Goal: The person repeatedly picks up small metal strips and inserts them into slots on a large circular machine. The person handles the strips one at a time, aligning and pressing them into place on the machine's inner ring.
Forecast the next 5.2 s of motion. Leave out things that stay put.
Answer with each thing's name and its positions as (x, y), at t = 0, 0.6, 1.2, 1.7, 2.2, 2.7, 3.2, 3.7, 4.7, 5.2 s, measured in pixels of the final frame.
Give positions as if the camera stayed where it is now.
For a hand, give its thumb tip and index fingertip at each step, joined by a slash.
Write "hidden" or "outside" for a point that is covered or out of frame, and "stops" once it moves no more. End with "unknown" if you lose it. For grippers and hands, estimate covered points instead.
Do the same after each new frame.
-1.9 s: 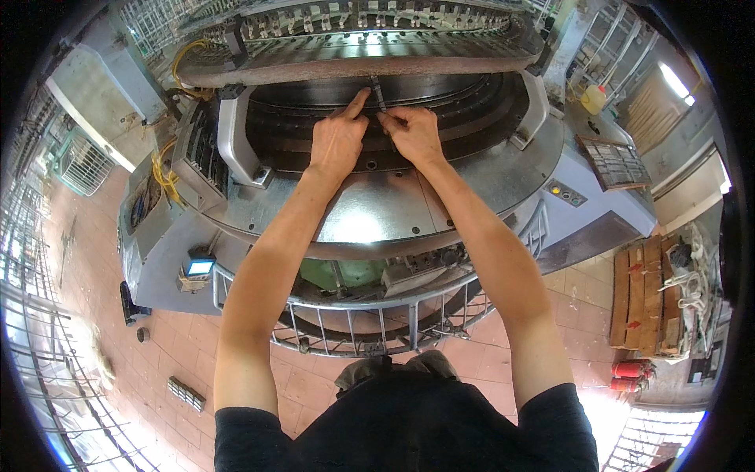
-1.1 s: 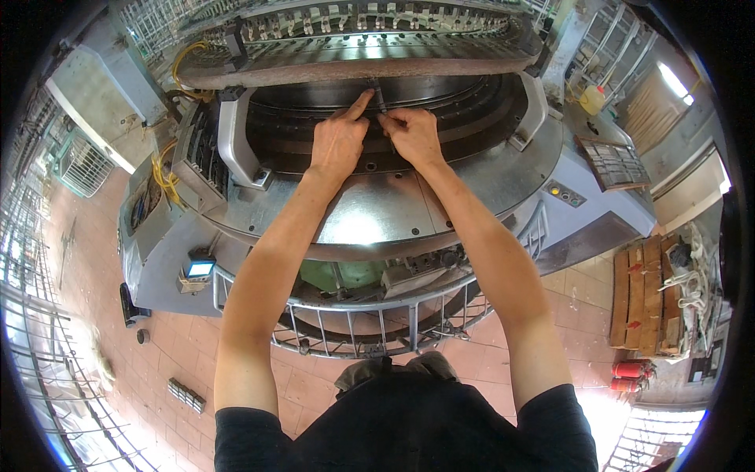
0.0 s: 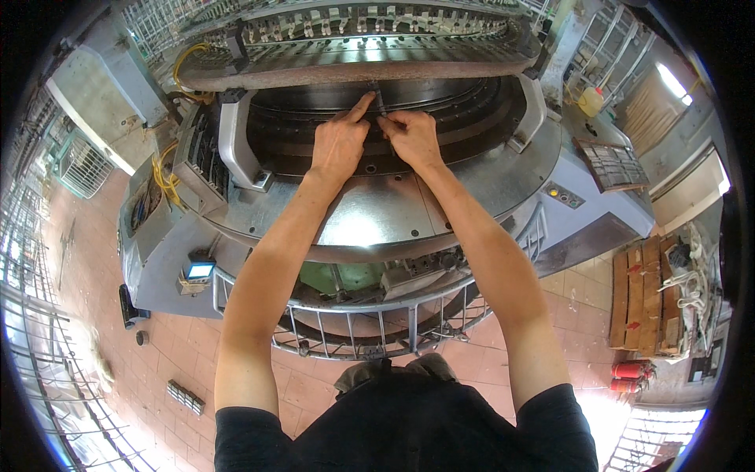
narrow bunch of metal needle strips: (381, 103) (382, 104) (382, 104) (382, 104) (384, 105) (375, 111) (379, 115) (379, 122) (364, 107) (344, 131)
left hand: (350, 138)/(360, 130) (351, 137)/(361, 130) (351, 137)/(361, 130) (351, 135)/(363, 130) (352, 135)/(362, 131) (337, 124)/(379, 83) (337, 122)/(381, 87) (342, 122)/(376, 104) (349, 121)/(354, 113) (340, 119)/(338, 112)
right hand: (380, 119)/(384, 119) (381, 119)/(383, 119) (381, 119)/(384, 118) (382, 118)/(386, 119) (383, 118)/(387, 119) (374, 122)/(378, 129) (385, 130)/(392, 134) (377, 140)/(381, 141) (367, 92)/(389, 106) (376, 85)/(370, 84)

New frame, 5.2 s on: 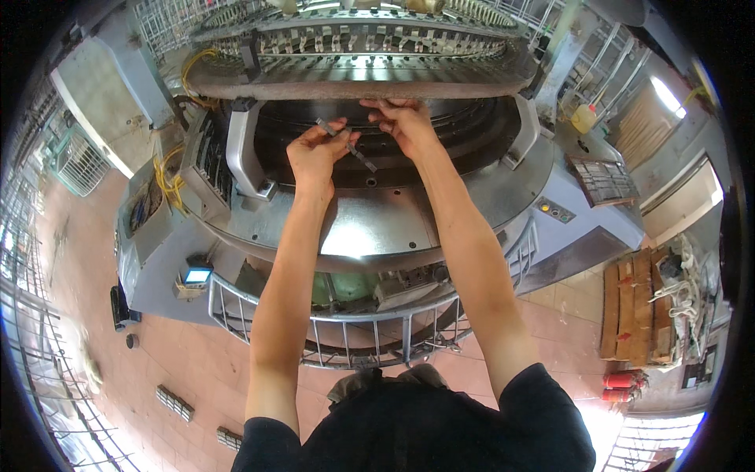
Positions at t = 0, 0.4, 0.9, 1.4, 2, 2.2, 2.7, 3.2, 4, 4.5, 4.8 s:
narrow bunch of metal needle strips: (347, 145) (347, 149) (376, 138) (398, 121) stops
left hand: (343, 133)/(342, 126) (341, 136)/(340, 130) (372, 128)/(367, 122) (372, 145)/(381, 124) (382, 144)/(383, 129) (381, 144)/(385, 127) (381, 144)/(384, 127) (382, 146)/(384, 128) (384, 149)/(381, 139) stops
right hand: (379, 102)/(373, 100) (373, 101)/(370, 102) (375, 146)/(378, 148) (395, 133)/(396, 140) (395, 134)/(395, 135) stops

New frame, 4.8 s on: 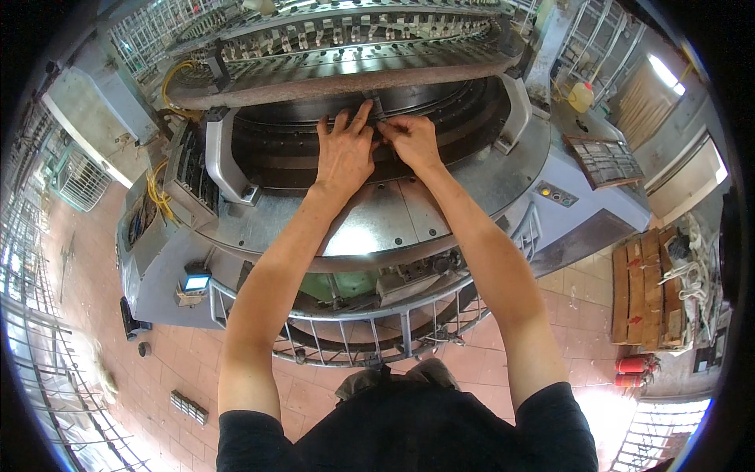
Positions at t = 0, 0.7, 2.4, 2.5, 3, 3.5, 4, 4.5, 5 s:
narrow bunch of metal needle strips: (379, 111) (379, 112) (380, 112) (380, 112) (380, 114) (373, 123) (375, 128) (378, 135) (379, 129)
left hand: (368, 144)/(364, 135) (365, 146)/(364, 137) (368, 145)/(364, 137) (368, 145)/(365, 136) (367, 145)/(364, 140) (348, 147)/(378, 103) (344, 146)/(379, 108) (349, 150)/(380, 117) (350, 144)/(382, 108)
right hand: (382, 125)/(382, 126) (382, 125)/(383, 125) (382, 124)/(384, 124) (383, 124)/(385, 124) (382, 124)/(384, 124) (369, 128)/(380, 147) (379, 141)/(386, 144) (374, 150)/(379, 152) (377, 142)/(382, 143)

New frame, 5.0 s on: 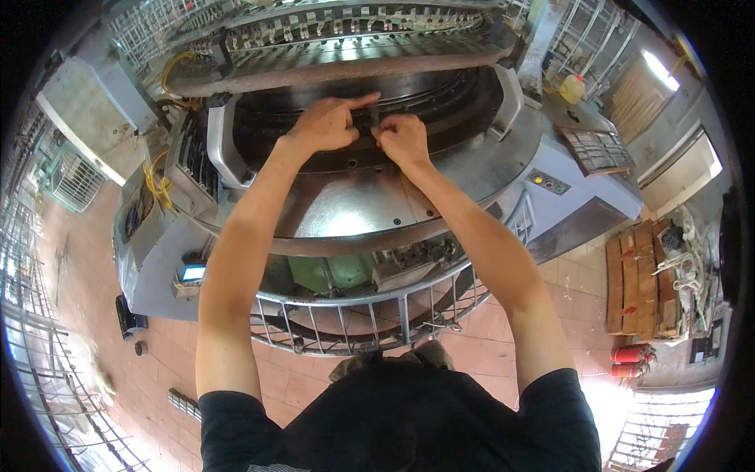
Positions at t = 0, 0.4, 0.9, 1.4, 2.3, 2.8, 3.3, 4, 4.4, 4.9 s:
narrow bunch of metal needle strips: (375, 117) (359, 100) hidden hidden hidden hidden hidden hidden hidden hidden
left hand: (348, 132)/(378, 97) (348, 106)/(340, 104) (359, 130)/(347, 137) (352, 140)/(343, 150) (350, 140)/(341, 148) (348, 137)/(340, 141) (369, 105)/(360, 98) (578, 177)/(579, 179) (574, 144)/(572, 124) (560, 147)/(560, 135)
right hand: (373, 130)/(378, 131) (362, 98)/(369, 98) (362, 89)/(389, 94) (369, 82)/(363, 86) (351, 77)/(346, 84) (353, 98)/(348, 95) (449, 141)/(441, 139) (587, 220)/(591, 201) (614, 184)/(609, 184) (587, 160)/(585, 165)

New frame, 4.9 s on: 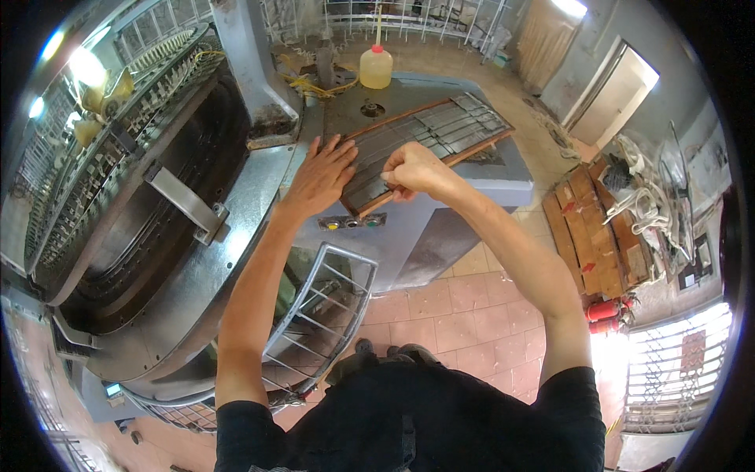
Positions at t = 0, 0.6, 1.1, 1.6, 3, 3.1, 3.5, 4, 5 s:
wide bunch of metal needle strips: (368, 183) (365, 176) (368, 158) (287, 270) outside outside outside (175, 467) (197, 410)
metal air blow gun with hose: hidden hidden hidden hidden (261, 467) (251, 462) (226, 469) (239, 447) (286, 399)
left hand: (349, 170)/(351, 150) (350, 168)/(351, 150) (351, 157)/(360, 159) (285, 256)/(280, 245) (194, 460)/(185, 451) (194, 462)/(183, 453) (188, 463)/(172, 452) (183, 454)/(170, 441) (214, 411)/(215, 398)
right hand: (384, 176)/(389, 180) (374, 183)/(379, 178) (387, 174)/(389, 170) (363, 283)/(362, 278) (261, 471)/(255, 464) (258, 471)/(258, 464) outside (247, 456)/(243, 445) (190, 393)/(195, 393)

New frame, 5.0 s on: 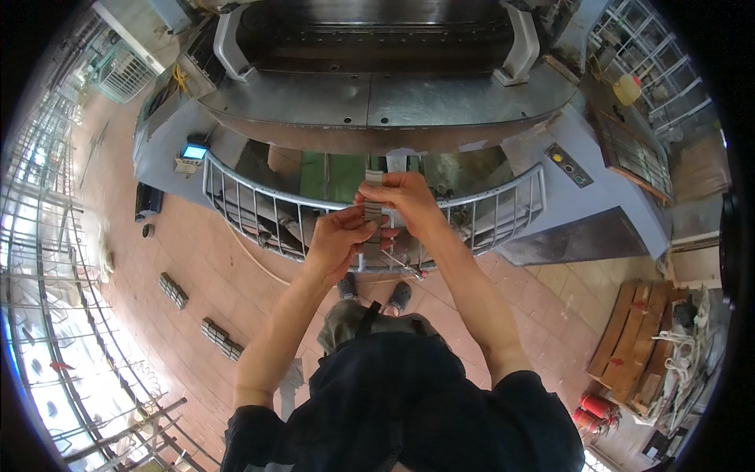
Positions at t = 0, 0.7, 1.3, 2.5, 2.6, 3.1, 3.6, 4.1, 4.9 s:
wide bunch of metal needle strips: (373, 206) (359, 194) (344, 218) (357, 191) (357, 190) (354, 196) (353, 198) (349, 193) (358, 121)
left hand: (372, 223)/(378, 212) (366, 197)/(373, 182) (345, 226)/(358, 204) (360, 186)/(368, 177) (360, 191)/(368, 179) (359, 207)/(367, 187) (359, 209)/(367, 188) (357, 204)/(361, 189) (366, 126)/(369, 109)
right hand: (364, 187)/(362, 192) (359, 161)/(358, 165) (344, 181)/(352, 192) (352, 162)/(356, 168) (353, 163)/(357, 168) (355, 163)/(353, 163) (349, 175)/(348, 168) (388, 158)/(376, 165) (361, 169)/(360, 162)

